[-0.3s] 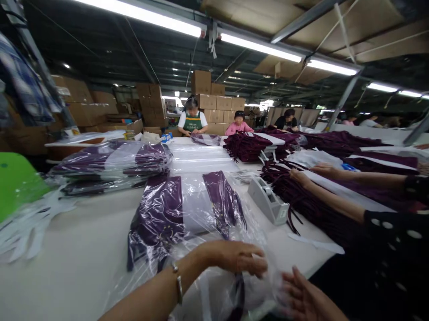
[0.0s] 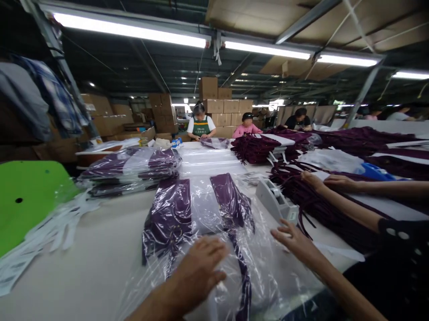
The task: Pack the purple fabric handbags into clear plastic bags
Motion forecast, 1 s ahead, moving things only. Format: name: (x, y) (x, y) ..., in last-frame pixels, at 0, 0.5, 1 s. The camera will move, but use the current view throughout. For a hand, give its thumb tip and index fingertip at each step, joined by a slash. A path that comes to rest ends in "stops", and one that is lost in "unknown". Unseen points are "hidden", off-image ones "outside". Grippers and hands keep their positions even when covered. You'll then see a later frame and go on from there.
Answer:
clear plastic bag: (209, 247) (208, 236) (209, 236)
left hand: (221, 281)/(231, 259) (177, 240)/(188, 225) (179, 237)/(188, 223)
right hand: (274, 229)/(280, 221) (239, 210)/(246, 191) (241, 216)/(246, 197)

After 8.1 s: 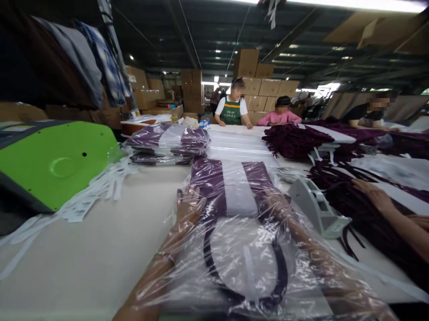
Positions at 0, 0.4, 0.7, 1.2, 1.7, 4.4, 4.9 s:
left hand: (202, 200)/(200, 190) (196, 244)/(196, 224) (203, 261)/(205, 239) (184, 270)/(179, 244) (232, 300)/(242, 292) unknown
right hand: (272, 192)/(266, 192) (232, 222)/(230, 202) (222, 211)/(219, 199) (270, 230)/(276, 208) (265, 275)/(268, 252) (253, 257)/(246, 241) unknown

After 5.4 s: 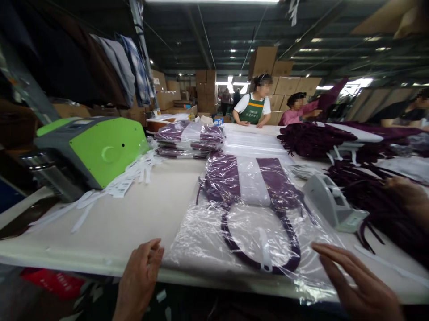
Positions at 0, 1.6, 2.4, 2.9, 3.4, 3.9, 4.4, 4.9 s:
clear plastic bag: (255, 218) (257, 209) (252, 206) (251, 206) (251, 201) (251, 203) (252, 208) (254, 204)
right hand: (316, 266)/(305, 247) (240, 191)/(237, 187) (242, 184)/(241, 192) (247, 192)/(248, 197) (249, 200)/(248, 199) (257, 196)/(255, 194) unknown

